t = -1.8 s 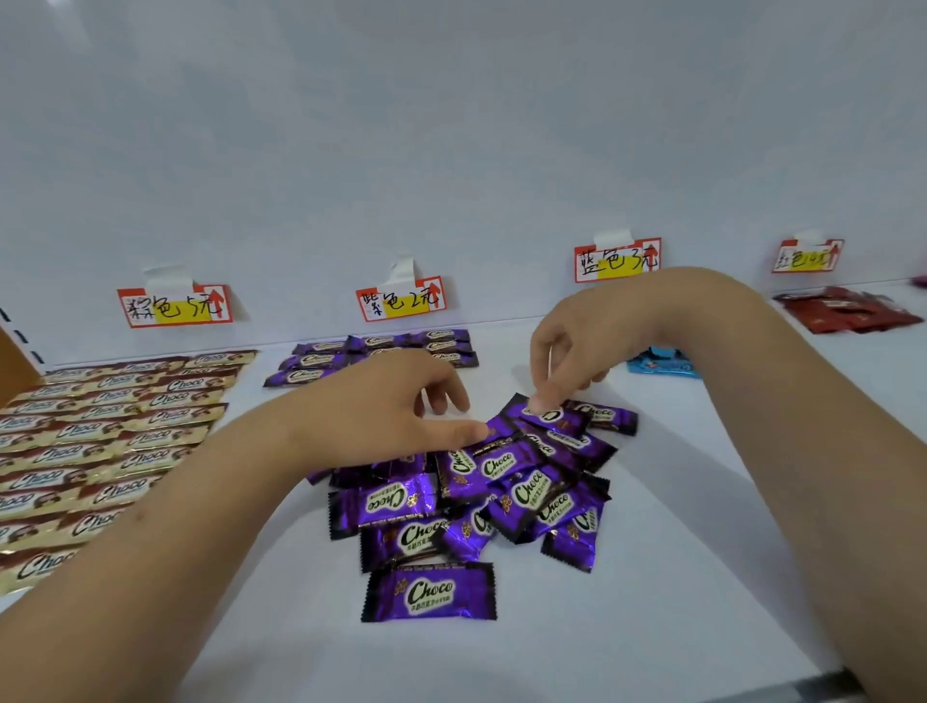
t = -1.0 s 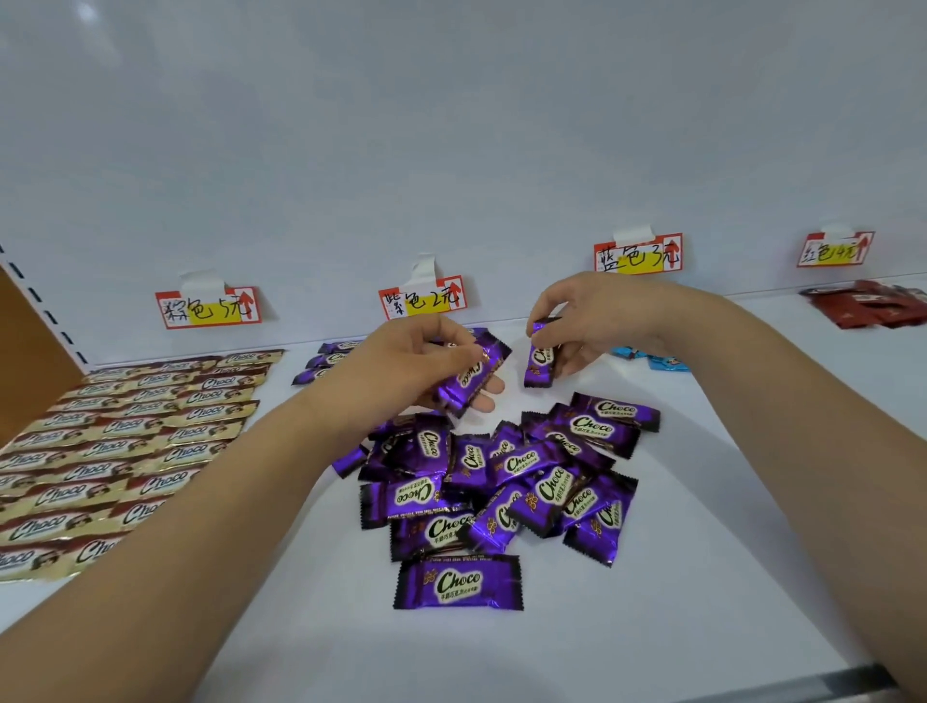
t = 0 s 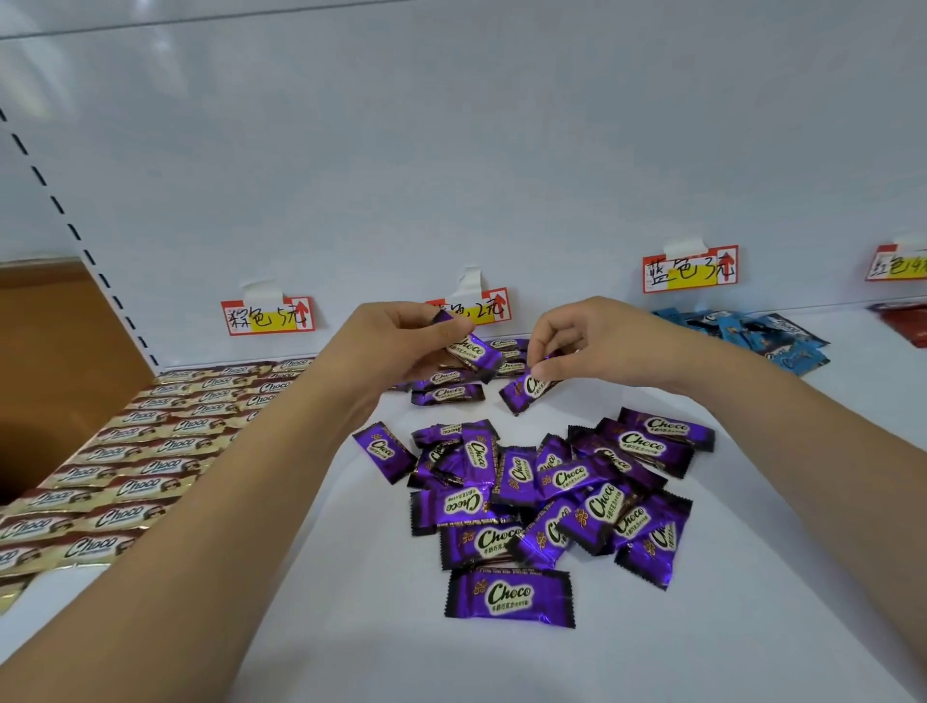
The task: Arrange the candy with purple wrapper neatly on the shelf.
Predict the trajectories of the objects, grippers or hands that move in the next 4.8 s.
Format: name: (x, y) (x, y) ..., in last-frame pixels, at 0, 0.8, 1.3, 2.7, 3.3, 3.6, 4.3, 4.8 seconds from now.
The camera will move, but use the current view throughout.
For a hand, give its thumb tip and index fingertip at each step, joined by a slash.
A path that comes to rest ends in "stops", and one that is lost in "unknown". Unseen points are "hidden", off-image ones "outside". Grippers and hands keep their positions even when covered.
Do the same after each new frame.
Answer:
purple Choco candy: (468, 345) (368, 388) (377, 400) stops
purple Choco candy: (530, 386) (506, 377) (503, 385) (502, 385) hidden hidden hidden hidden
purple Choco candy: (384, 451) (384, 451) (384, 451) (384, 451) (389, 465) (386, 424) (401, 436) (396, 432)
purple Choco candy: (453, 432) (453, 432) (453, 432) (453, 432) (483, 449) (489, 410) (476, 385) (475, 420)
left hand: (470, 323)/(468, 330) (380, 375)/(384, 371) (385, 403)/(395, 393) (378, 374)/(371, 368) (385, 475)/(384, 450) (386, 440)/(393, 428) stops
right hand: (530, 375)/(530, 366) (503, 368)/(493, 362) (516, 385)/(497, 382) (468, 392)/(444, 365) (458, 467)/(456, 446) (459, 407)/(464, 402) (476, 371)/(460, 359) (501, 396)/(486, 423)

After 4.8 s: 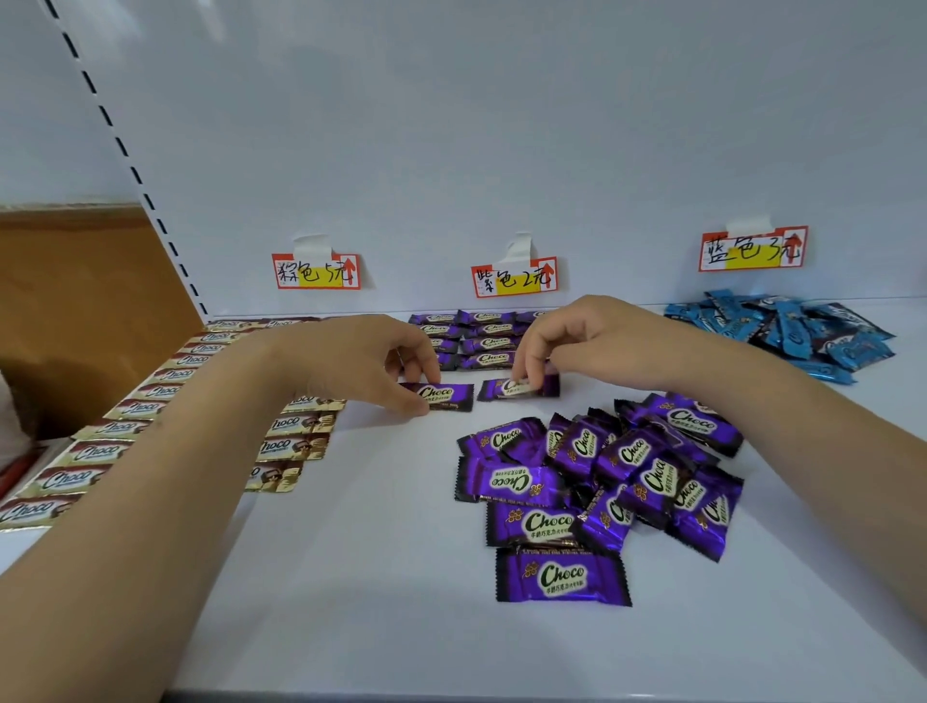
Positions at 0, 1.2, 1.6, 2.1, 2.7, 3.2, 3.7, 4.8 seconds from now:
purple Choco candy: (436, 394) (420, 377) hidden hidden hidden hidden hidden (423, 377)
purple Choco candy: (519, 387) (486, 375) stops
purple Choco candy: (503, 438) (503, 438) (503, 438) (499, 438) (493, 394) (494, 376) (490, 392) (431, 403)
purple Choco candy: (695, 413) (695, 413) (695, 413) (733, 409) (609, 361) (599, 356) (590, 354) (562, 378)
left hand: (435, 403)/(443, 383) (418, 378)/(428, 368) (491, 370)/(493, 366) (526, 434)/(522, 415) (509, 382)/(522, 378) (499, 368)/(487, 364) (513, 422)/(525, 388) (433, 419)/(434, 397)
right hand: (548, 364)/(534, 388) (504, 370)/(475, 379) (546, 326)/(563, 341) (682, 403)/(699, 384) (565, 343)/(572, 346) (560, 355)/(574, 366) (567, 354)/(561, 350) (565, 386)/(557, 370)

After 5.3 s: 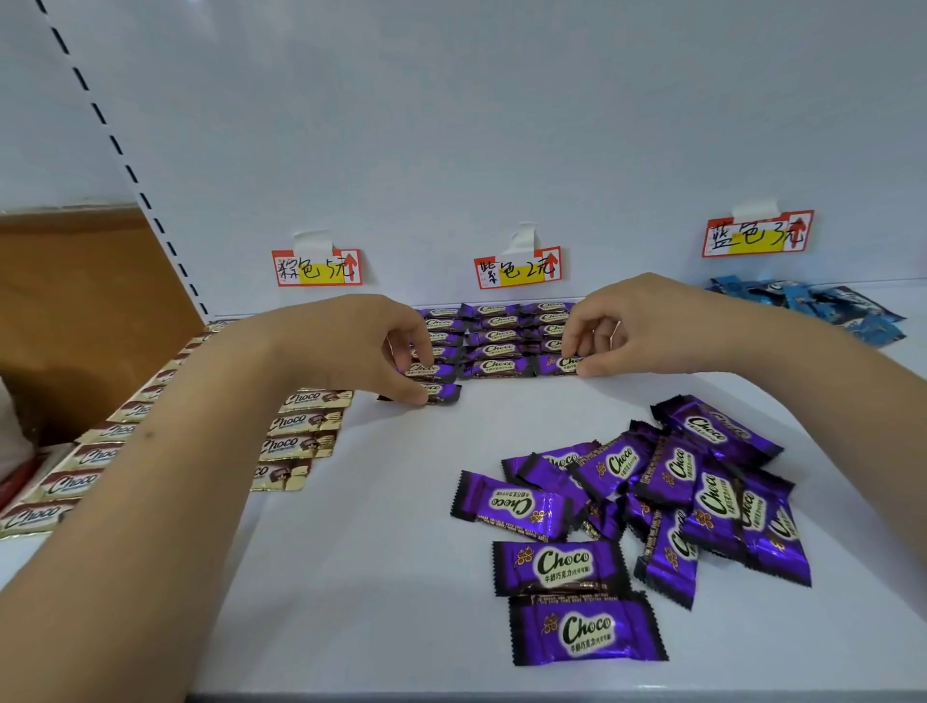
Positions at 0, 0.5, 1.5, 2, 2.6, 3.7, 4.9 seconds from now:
left hand: (435, 400)/(435, 371) (437, 398)/(447, 371) (439, 391)/(455, 380) (438, 392)/(456, 382) (421, 363)/(420, 329) (444, 349)/(446, 325) (440, 317)/(450, 307)
right hand: (573, 371)/(563, 358) (571, 370)/(561, 358) (539, 360)/(524, 342) (515, 368)/(483, 362) (512, 361)/(487, 346) (498, 360)/(484, 329) (533, 336)/(530, 304)

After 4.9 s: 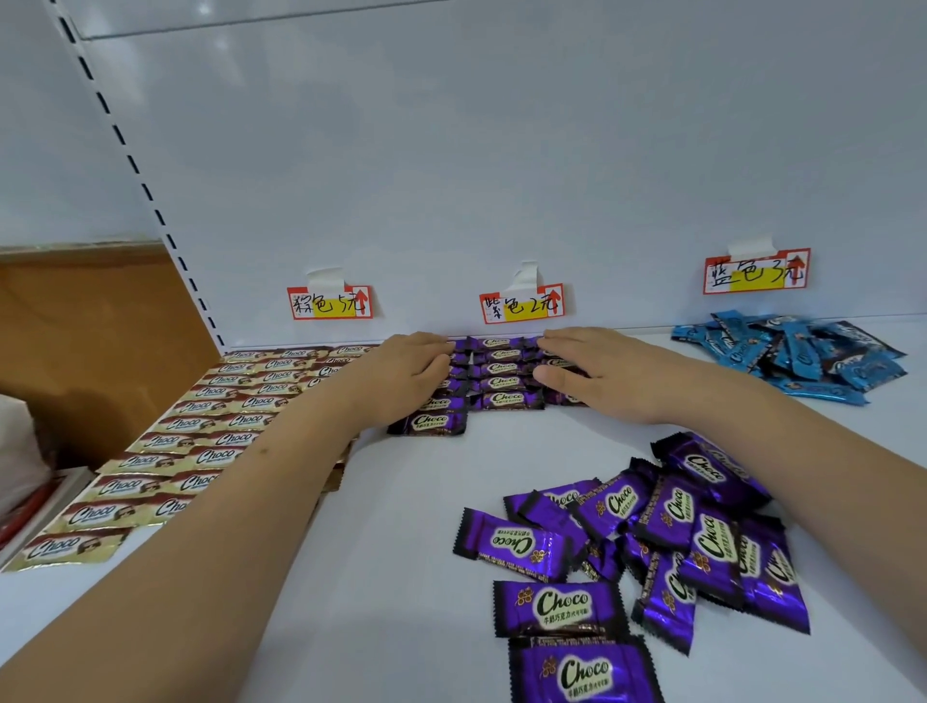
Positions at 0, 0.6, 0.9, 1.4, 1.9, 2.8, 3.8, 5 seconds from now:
purple Choco candy: (513, 542) (513, 542) (513, 542) (513, 542) (510, 543) (503, 382) (508, 436) (519, 418)
purple Choco candy: (617, 502) (617, 502) (617, 502) (617, 502) (614, 500) (576, 386) (589, 423) (588, 415)
left hand: (446, 351)/(456, 340) (435, 356)/(454, 351) (445, 364)/(465, 347) (446, 409)/(440, 402) (523, 566)/(513, 512) (493, 399)/(502, 381) (517, 447)/(533, 427) (526, 426)/(522, 409)
right hand: (536, 372)/(534, 338) (527, 386)/(522, 352) (527, 377)/(518, 343) (520, 402)/(485, 385) (619, 515)/(596, 480) (579, 367)/(562, 379) (574, 434)/(570, 418) (591, 429)/(585, 412)

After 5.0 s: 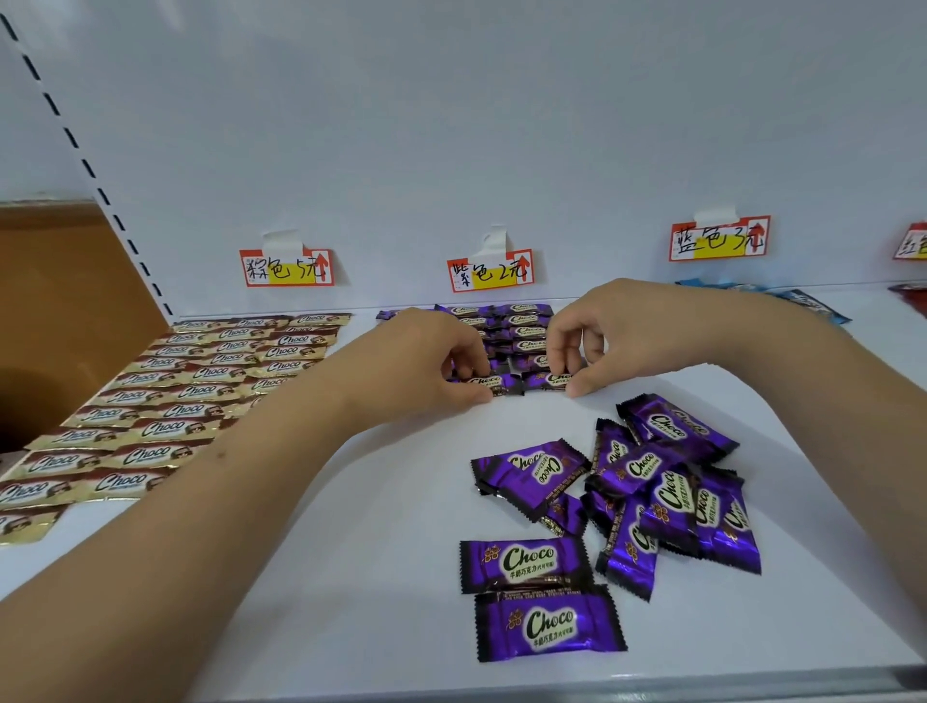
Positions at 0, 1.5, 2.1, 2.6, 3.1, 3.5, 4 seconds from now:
purple Choco candy: (488, 384) (476, 385) hidden hidden (475, 371) stops
purple Choco candy: (542, 470) (542, 470) (557, 455) (554, 412) (416, 406) (408, 420) (391, 412)
purple Choco candy: (678, 426) (678, 426) (678, 426) (686, 385) (536, 360) (510, 401) (508, 429)
left hand: (495, 390)/(491, 374) (405, 399)/(413, 383) (574, 468)/(555, 445) (555, 408)/(553, 401) (426, 408)/(439, 397) (416, 416)/(432, 390) (409, 381)/(426, 390)
right hand: (560, 393)/(554, 375) (480, 387)/(468, 363) (616, 377)/(634, 371) (659, 391)/(678, 394) (527, 342)/(509, 352) (522, 394)/(496, 377) (507, 422)/(503, 411)

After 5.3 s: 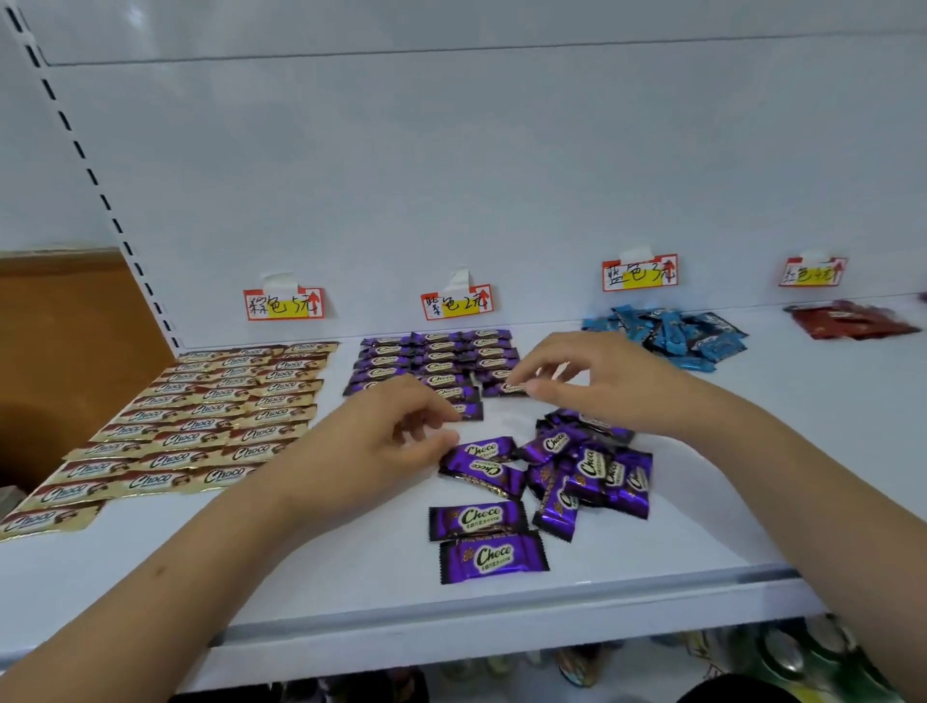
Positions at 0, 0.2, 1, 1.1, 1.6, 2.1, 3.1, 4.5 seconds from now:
purple Choco candy: (487, 473) (502, 464) (461, 424) (451, 430) (443, 427) (445, 439) (392, 450) hidden
purple Choco candy: (595, 425) (592, 420) (561, 372) (540, 374) (518, 382) (523, 419) (514, 406) (510, 409)
left hand: (459, 434)/(464, 424) (508, 450)/(507, 434) (469, 430)/(483, 397) (458, 444)/(475, 401) (446, 436)/(467, 394) (456, 446)/(470, 410) (390, 456)/(415, 430) (446, 400)/(459, 375)
right hand: (525, 387)/(507, 382) (581, 427)/(562, 406) (565, 368)/(550, 354) (542, 369)/(529, 356) (530, 382)/(514, 365) (529, 405)/(518, 400) (529, 412)/(495, 396) (517, 383)/(499, 378)

